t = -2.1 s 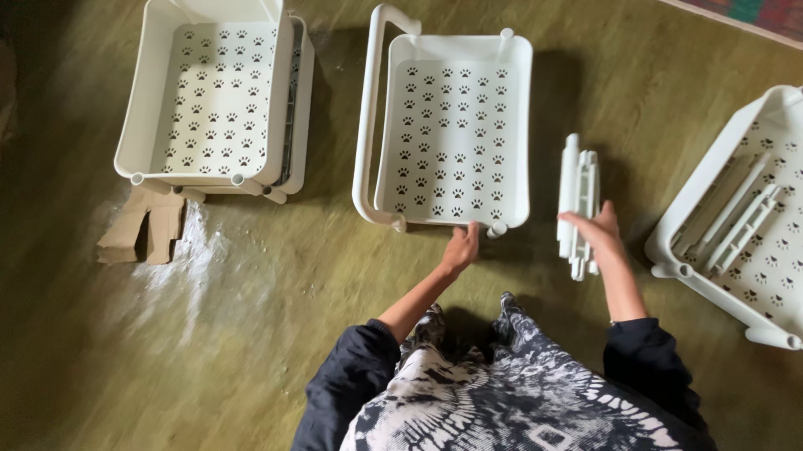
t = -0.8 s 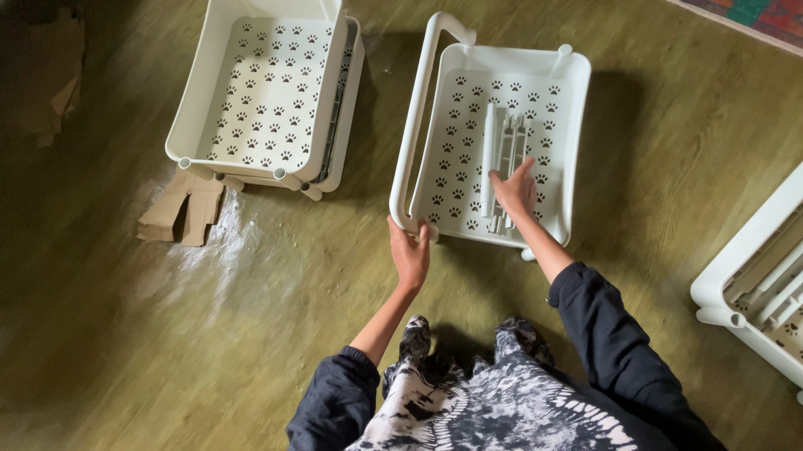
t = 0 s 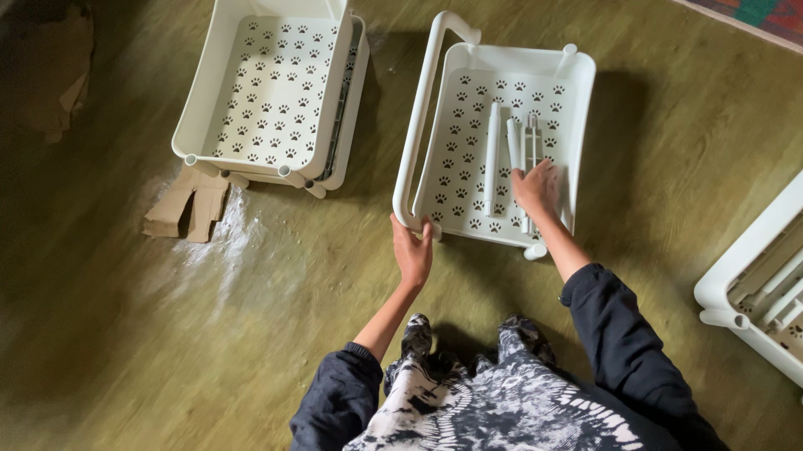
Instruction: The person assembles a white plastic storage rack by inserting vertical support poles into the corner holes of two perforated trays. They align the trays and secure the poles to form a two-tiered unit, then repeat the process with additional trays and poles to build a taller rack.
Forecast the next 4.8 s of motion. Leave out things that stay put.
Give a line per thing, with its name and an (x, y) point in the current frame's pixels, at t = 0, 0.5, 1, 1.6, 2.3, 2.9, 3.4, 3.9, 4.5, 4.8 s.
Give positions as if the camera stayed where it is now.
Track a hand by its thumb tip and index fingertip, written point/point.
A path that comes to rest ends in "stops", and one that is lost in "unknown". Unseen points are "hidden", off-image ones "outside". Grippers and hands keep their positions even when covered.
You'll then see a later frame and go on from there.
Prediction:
white paw-print tray with handle: (504, 145) (505, 146) (506, 145) (510, 145) (760, 125) outside outside outside outside outside
bundle of white support poles: (516, 167) (519, 166) outside outside outside outside outside outside outside hidden
left hand: (428, 219)/(410, 214) (430, 220)/(409, 213) (430, 219)/(409, 213) (427, 212)/(425, 204) (596, 192)/(585, 182) (799, 287)/(782, 264) (793, 296)/(769, 272) (780, 310)/(721, 247) (582, 199)/(544, 173) (461, 177)/(428, 156)
right hand: (518, 171)/(541, 168) (526, 171)/(548, 144) (531, 188)/(552, 151) (573, 210)/(577, 218) outside/(801, 247) outside outside outside (749, 223)/(768, 193) (578, 207)/(579, 183)

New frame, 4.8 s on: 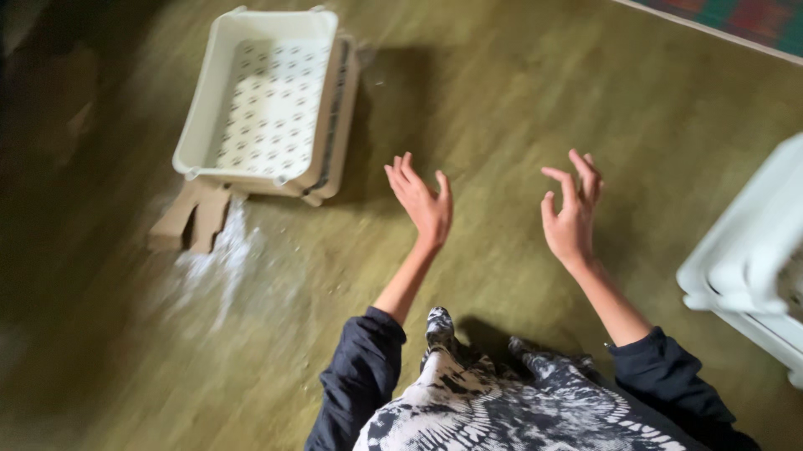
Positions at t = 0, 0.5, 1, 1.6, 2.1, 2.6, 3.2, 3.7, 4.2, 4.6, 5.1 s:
white paw-print tray: (260, 99) (266, 101) (272, 117) (315, 137) (372, 151) (381, 155) (373, 143) (401, 102) (526, 78) (564, 106) (558, 135)
white paw-print tray holding poles: (307, 135) (304, 131) (296, 141) (326, 158) (369, 172) (383, 175) stops
left hand: (439, 172)/(406, 154) (322, 177)/(298, 168) (329, 186)/(332, 185) (373, 222)/(378, 209) (433, 252)/(437, 234) (451, 261)/(443, 234) (423, 236)/(361, 239) (447, 188)/(400, 187) (530, 187)/(472, 149) (544, 212)/(513, 172) (531, 222)/(541, 210)
right hand: (550, 193)/(548, 170) (473, 231)/(465, 213) (468, 243)/(458, 227) (462, 241)/(454, 225) (465, 220)/(462, 208) (451, 222)/(458, 224) (451, 209)/(450, 219) (487, 199)/(480, 206) (582, 172)/(574, 141) (664, 149)/(628, 132) (662, 204)/(641, 186)

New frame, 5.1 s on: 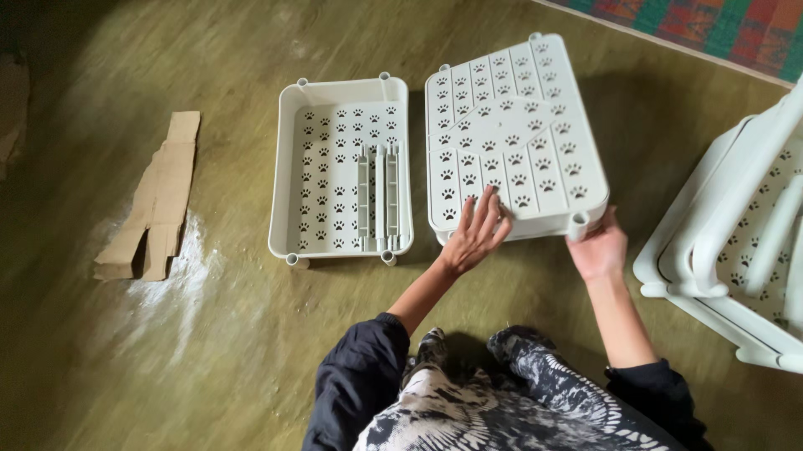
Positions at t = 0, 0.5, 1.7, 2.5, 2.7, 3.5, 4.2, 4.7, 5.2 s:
white paw-print tray: (512, 138) (498, 159) (487, 167) (485, 182) stops
white slotted support pole: (364, 197) (364, 197) (364, 197) (375, 190) (371, 189) (457, 169) (580, 93) (579, 45) (569, 37)
left hand: (492, 224)/(501, 212) (479, 240)/(489, 228) (490, 275)/(489, 242) (382, 225)/(365, 217) (378, 219)/(363, 215) (461, 184)/(477, 200) (473, 171)/(460, 156) (484, 160)/(474, 127) (489, 163)/(476, 128)
right hand: (611, 205)/(592, 188) (579, 215)/(560, 212) (549, 220)/(568, 196) (504, 212)/(506, 190) (504, 212)/(506, 190) (493, 223)/(504, 197) (565, 97)/(568, 88) (574, 24)/(579, 46) (553, 34)/(567, 43)

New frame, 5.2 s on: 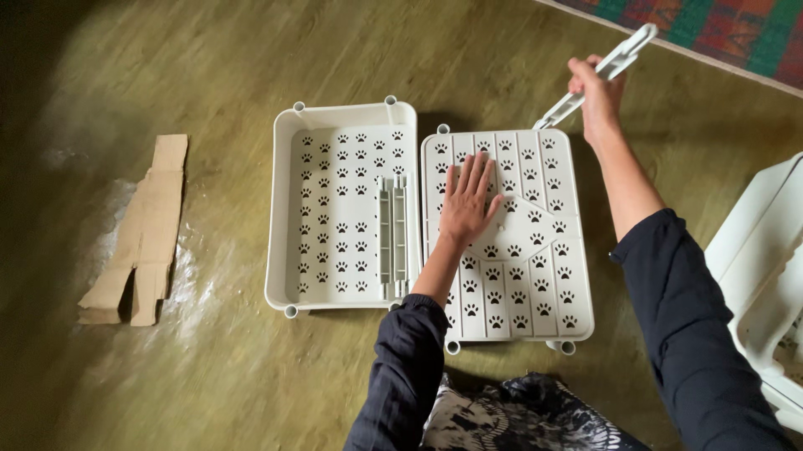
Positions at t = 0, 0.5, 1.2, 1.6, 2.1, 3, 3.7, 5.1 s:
white slotted support pole: (596, 76) (579, 78) (573, 82) (576, 82) (592, 82) (596, 72) (586, 74) (585, 69)
left hand: (502, 195)/(488, 158) (502, 195)/(488, 158) (500, 195)/(488, 158) (496, 212)/(489, 177) (500, 235)/(490, 196) (495, 228)/(479, 192) (492, 228)/(473, 193) (493, 228)/(470, 193)
right hand: (573, 61)/(588, 71) (560, 77)/(568, 88) (557, 76)/(564, 75) (571, 60)/(584, 63) (550, 108)/(575, 99) (581, 85)/(593, 68) (568, 63)/(575, 68) (570, 60)/(579, 76)

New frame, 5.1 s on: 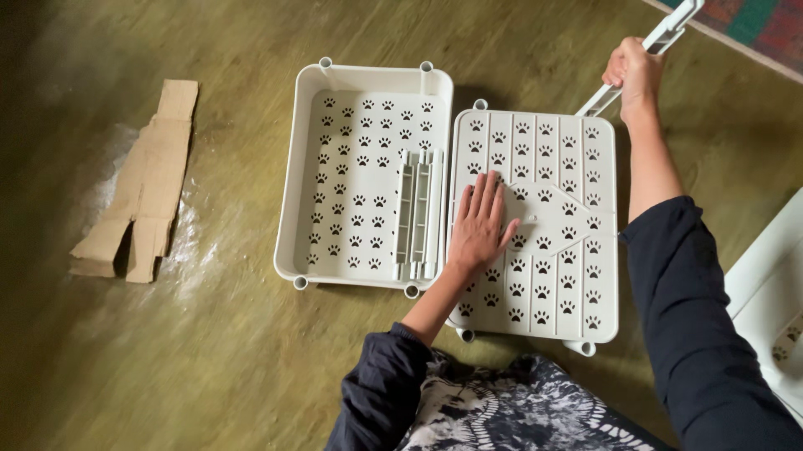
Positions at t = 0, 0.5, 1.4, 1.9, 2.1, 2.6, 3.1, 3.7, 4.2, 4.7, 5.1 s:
white slotted support pole: (404, 214) (404, 214) (402, 210) (441, 86) (503, 50) (500, 62) (504, 62) (509, 60) (495, 73) (507, 75) (509, 75)
left hand: (519, 218)/(498, 180) (520, 217)/(500, 180) (513, 223)/(500, 177) (518, 218)/(500, 181) (519, 219)/(501, 181) (517, 220)/(500, 182) (518, 219)/(502, 181) (517, 223)/(501, 184) (521, 222)/(504, 184) (516, 231)/(510, 193) (425, 206)/(413, 209)
right hand: (624, 46)/(630, 64) (539, 119)/(551, 112) (402, 210)/(404, 212) (457, 81)/(453, 83) (521, 41)/(525, 32) (519, 53)/(522, 38) (511, 65)/(518, 54) (510, 74)/(515, 78) outside/(524, 10) outside/(532, 15) outside/(527, 17)

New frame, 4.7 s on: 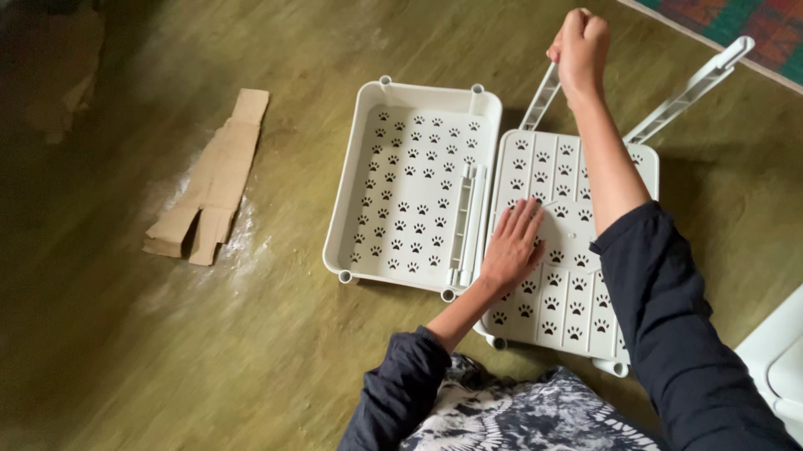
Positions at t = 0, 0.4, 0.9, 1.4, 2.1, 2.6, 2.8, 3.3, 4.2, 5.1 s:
white slotted support pole: (550, 83) (552, 83) (550, 131) stops
white slotted support pole: (460, 223) (461, 216) (441, 220) (479, 231) (554, 289) (531, 312) (528, 317) (521, 333) (516, 334) hidden
left hand: (547, 241)/(541, 203) (457, 215)/(445, 218) (439, 216)/(432, 216) (472, 214)/(467, 225) (549, 296)/(551, 269) (533, 335)/(535, 311) (528, 339)/(531, 317) (521, 347)/(519, 339) (567, 339)/(567, 335) (540, 349)/(565, 322)
right hand: (574, 11)/(567, 40) (570, 16)/(562, 42) (554, 8)/outside (500, 249)/(479, 240) (563, 289)/(572, 265) (535, 314)/(541, 291) (528, 323)/(538, 302) (538, 349)/(537, 360) (520, 318)/(514, 307) (498, 334)/(475, 319)

